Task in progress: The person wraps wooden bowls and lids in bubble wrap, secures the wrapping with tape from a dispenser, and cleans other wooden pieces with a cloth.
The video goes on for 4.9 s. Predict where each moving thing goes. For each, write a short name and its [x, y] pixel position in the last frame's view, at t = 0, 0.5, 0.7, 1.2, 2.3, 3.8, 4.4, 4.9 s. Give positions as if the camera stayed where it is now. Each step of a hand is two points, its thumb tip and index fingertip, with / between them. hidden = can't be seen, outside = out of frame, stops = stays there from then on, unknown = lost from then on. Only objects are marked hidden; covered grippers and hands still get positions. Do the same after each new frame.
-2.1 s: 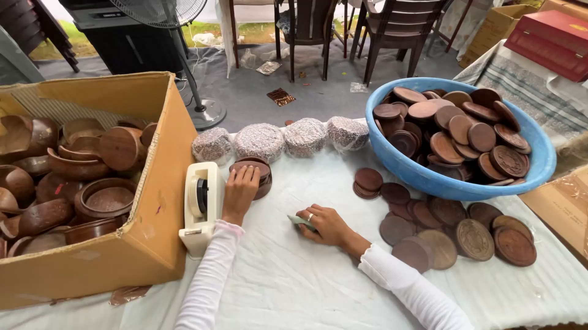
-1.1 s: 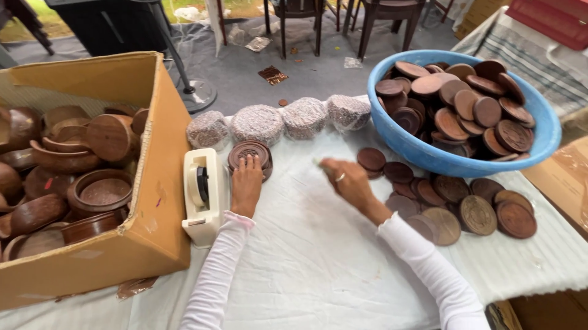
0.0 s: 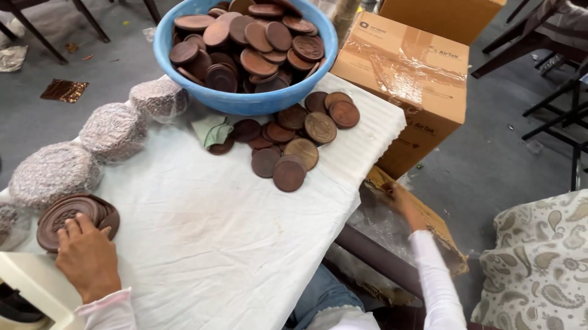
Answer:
round wooden bowl with carved lid: [78, 223] [83, 226] [80, 225] [64, 229] stops
clear bubble wrap sheet: [379, 225] [389, 228] [384, 223] [383, 225] [299, 145] [117, 209] [110, 201] [122, 201]
left hand: [108, 228]/[80, 217] [112, 230]/[81, 217] [113, 232]/[83, 218] [196, 206]/[174, 180] [215, 114]/[210, 106] [20, 188]/[5, 190] outside [44, 216]/[31, 219]
right hand: [378, 196]/[384, 186] [375, 225]/[378, 222] [395, 212]/[394, 208] [399, 206]/[401, 197] [362, 232]/[366, 230] [132, 164]/[131, 150] [120, 131]/[131, 123] [97, 142]/[107, 146]

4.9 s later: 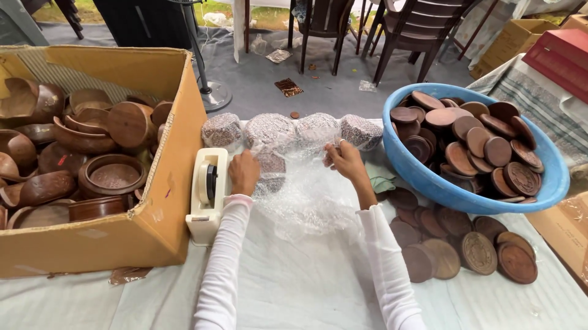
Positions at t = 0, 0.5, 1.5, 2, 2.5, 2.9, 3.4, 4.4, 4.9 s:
round wooden bowl with carved lid: [267, 171] [267, 171] [267, 171] [302, 192] [301, 193] [301, 182] [305, 184] [307, 183] [310, 182]
clear bubble wrap sheet: [301, 188] [306, 198] [303, 203] [303, 205] [304, 204] [305, 196] [307, 197] [307, 193] [312, 173]
left hand: [255, 159]/[247, 155] [272, 154]/[266, 154] [261, 166]/[252, 154] [268, 157]/[250, 151] [314, 160]/[309, 133] [309, 197]/[301, 154] [297, 215]/[291, 160] [296, 211]/[288, 164] [296, 164]/[282, 173]
right hand: [327, 144]/[327, 150] [338, 146]/[341, 149] [317, 154]/[325, 141] [315, 221]/[297, 163] [312, 219]/[302, 171] [304, 210]/[306, 155] [317, 217]/[316, 159] [323, 205]/[322, 160] [339, 171]/[332, 169]

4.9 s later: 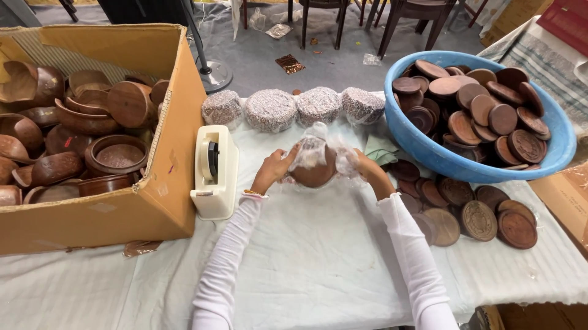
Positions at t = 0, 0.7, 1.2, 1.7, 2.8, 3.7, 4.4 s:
left hand: [298, 147]/[284, 156] [283, 165]/[273, 164] [282, 199]/[277, 191] [286, 196]/[285, 171] [309, 193]/[323, 169] [322, 182]/[316, 179] [325, 177]/[319, 173]
right hand: [343, 152]/[336, 151] [350, 170]/[350, 151] [352, 197]/[339, 161] [351, 177]/[348, 153] [337, 180]/[336, 174] [325, 187]/[330, 180] [326, 189]/[330, 182]

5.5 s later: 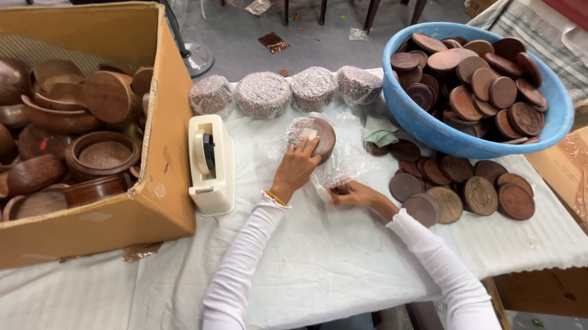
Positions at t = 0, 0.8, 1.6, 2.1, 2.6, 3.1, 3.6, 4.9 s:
round wooden bowl with carved lid: [311, 140] [311, 143] [309, 148] [310, 159] [310, 165] [311, 163] [311, 163] [315, 169]
clear bubble wrap sheet: [329, 154] [322, 141] [312, 171] [310, 179] [310, 180] [309, 179] [313, 180] [317, 180]
left hand: [310, 164]/[312, 163] [294, 144]/[294, 140] [280, 152]/[281, 140] [259, 140]/[263, 141] [270, 141]/[268, 147] [263, 121]/[266, 130] [289, 129]/[282, 119] [273, 132]/[278, 130]
right hand: [333, 206]/[334, 205] [319, 151]/[328, 111] [313, 167]/[313, 122] [315, 171]/[302, 134] [308, 163]/[305, 144] [324, 137]/[340, 95] [338, 148]/[343, 124] [303, 179]/[292, 154]

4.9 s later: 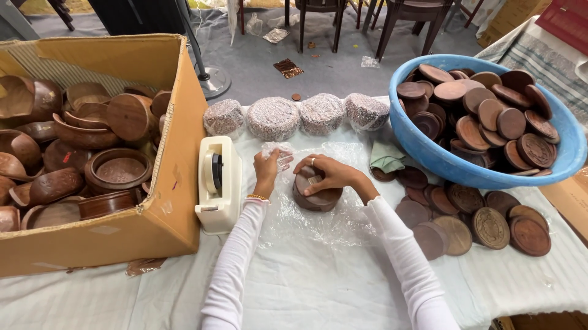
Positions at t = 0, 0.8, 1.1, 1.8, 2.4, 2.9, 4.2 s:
left hand: [278, 149]/[283, 147] [311, 158]/[308, 159] [331, 209]/[317, 185] [354, 232]/[335, 224] [317, 184]/[315, 152] [316, 187]/[318, 180] [316, 181]/[322, 145]
right hand: [305, 195]/[296, 170] [345, 143]/[345, 133] [328, 143]/[330, 132] [317, 193]/[313, 180] [331, 174]/[327, 155] [335, 172]/[332, 167] [316, 181]/[318, 158]

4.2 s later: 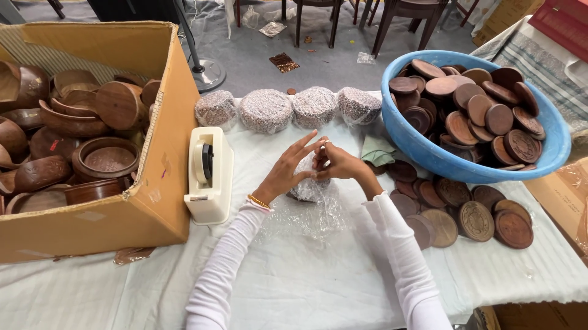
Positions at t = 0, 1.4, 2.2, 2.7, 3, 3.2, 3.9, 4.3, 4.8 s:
clear bubble wrap sheet: [311, 194] [312, 190] [307, 179] [309, 179] [310, 178] [311, 179] [309, 185] [312, 179] [314, 176]
left hand: [316, 176]/[322, 140] [316, 172]/[309, 166] [279, 156]/[287, 137] [279, 185]/[297, 151] [287, 184]/[295, 177] [291, 187]/[295, 179] [308, 174]/[304, 168] [311, 172]/[306, 169] [307, 173]/[311, 159]
right hand: [315, 176]/[318, 154] [323, 193]/[314, 189] [304, 160]/[306, 146] [305, 157]/[307, 145] [305, 157]/[307, 146] [305, 157]/[307, 147] [308, 157]/[318, 143] [299, 209]/[304, 183] [316, 163]/[318, 161]

